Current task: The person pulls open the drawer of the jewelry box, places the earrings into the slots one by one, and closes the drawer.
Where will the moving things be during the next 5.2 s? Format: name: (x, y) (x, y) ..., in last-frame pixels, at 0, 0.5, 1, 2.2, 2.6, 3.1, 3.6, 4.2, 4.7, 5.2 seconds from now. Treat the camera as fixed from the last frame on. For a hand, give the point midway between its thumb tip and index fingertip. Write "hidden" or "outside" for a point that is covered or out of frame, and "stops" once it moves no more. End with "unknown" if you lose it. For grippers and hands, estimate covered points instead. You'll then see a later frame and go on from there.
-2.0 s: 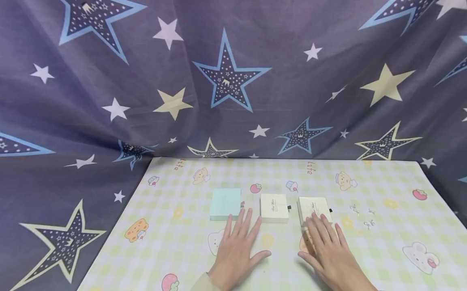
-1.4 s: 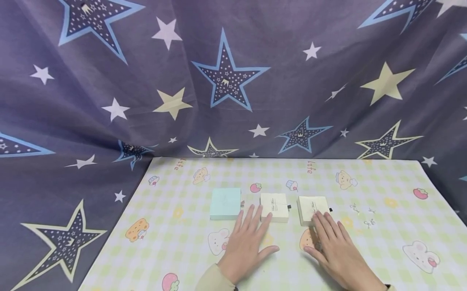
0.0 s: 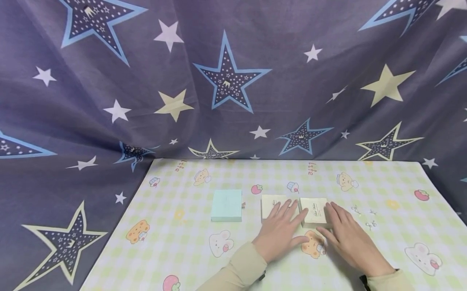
cream jewelry box: (314, 211) (314, 210) (313, 210) (314, 212) (314, 214) (313, 218) (313, 223) (312, 229) (311, 236) (308, 241)
left hand: (301, 221) (309, 218) (307, 214) (307, 215) (308, 218) (308, 222) (306, 227) (305, 233) (303, 240) (299, 244)
right hand: (314, 214) (313, 208) (313, 206) (311, 213) (312, 213) (312, 216) (311, 221) (311, 226) (310, 233) (307, 245)

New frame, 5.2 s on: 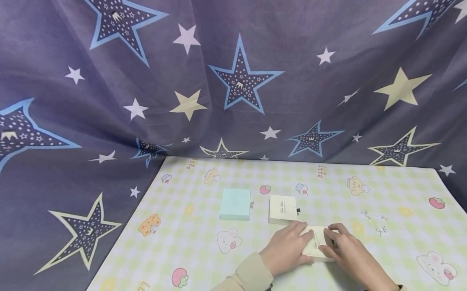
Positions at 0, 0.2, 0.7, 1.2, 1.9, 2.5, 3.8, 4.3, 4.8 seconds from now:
cream jewelry box: (316, 242) (312, 244) (301, 245) (292, 242) stops
left hand: (307, 245) (304, 247) (292, 248) (284, 245) stops
right hand: (315, 246) (313, 248) (302, 249) (291, 246) (295, 236) (294, 241) (297, 244) (305, 247) (315, 247)

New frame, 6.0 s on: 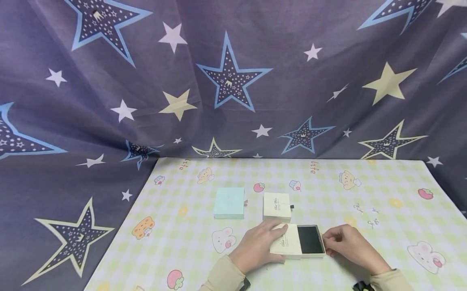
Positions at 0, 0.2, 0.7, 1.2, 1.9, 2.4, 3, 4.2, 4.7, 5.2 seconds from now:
small silver earring: (360, 210) (360, 210) hidden hidden hidden (359, 207) (358, 207) (351, 208) (334, 214) (321, 220)
right hand: (315, 241) (317, 240) (324, 224) (338, 209) (357, 206) (352, 207) (350, 206) (343, 209) (327, 214) (314, 222)

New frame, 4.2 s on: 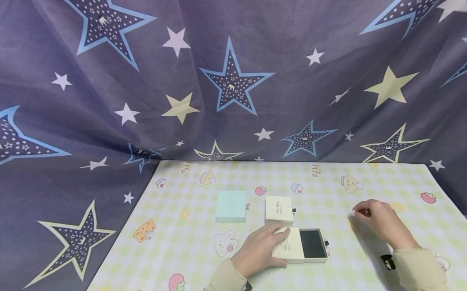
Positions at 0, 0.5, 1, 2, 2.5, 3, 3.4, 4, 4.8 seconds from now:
small silver earring: (354, 212) (337, 217) (324, 224) (314, 238) (311, 241) (312, 244) stops
right hand: (346, 212) (330, 218) (316, 225) (306, 239) (303, 242) (303, 244) (305, 243) (312, 229) (329, 218)

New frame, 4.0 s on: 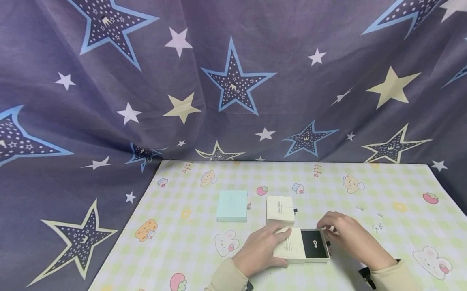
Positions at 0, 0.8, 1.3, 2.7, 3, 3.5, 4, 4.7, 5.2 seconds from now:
small silver earring: (360, 209) hidden hidden (353, 208) (352, 208) (351, 207) (349, 207) (345, 209) (338, 216)
right hand: (314, 229) (331, 219) (337, 214) (347, 209) (347, 209) (346, 208) (343, 208) (337, 210) (331, 215)

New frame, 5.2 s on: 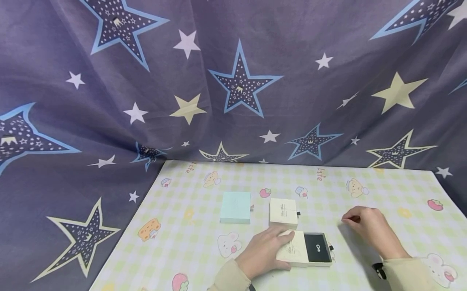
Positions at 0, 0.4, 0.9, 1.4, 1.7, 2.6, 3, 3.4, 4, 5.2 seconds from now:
small silver earring: (342, 220) (338, 220) (332, 227) (326, 232) (320, 236) (309, 242) stops
right hand: (335, 219) (331, 220) (326, 227) (319, 232) (314, 236) (304, 245) (301, 247) (301, 247) (310, 239) (323, 246)

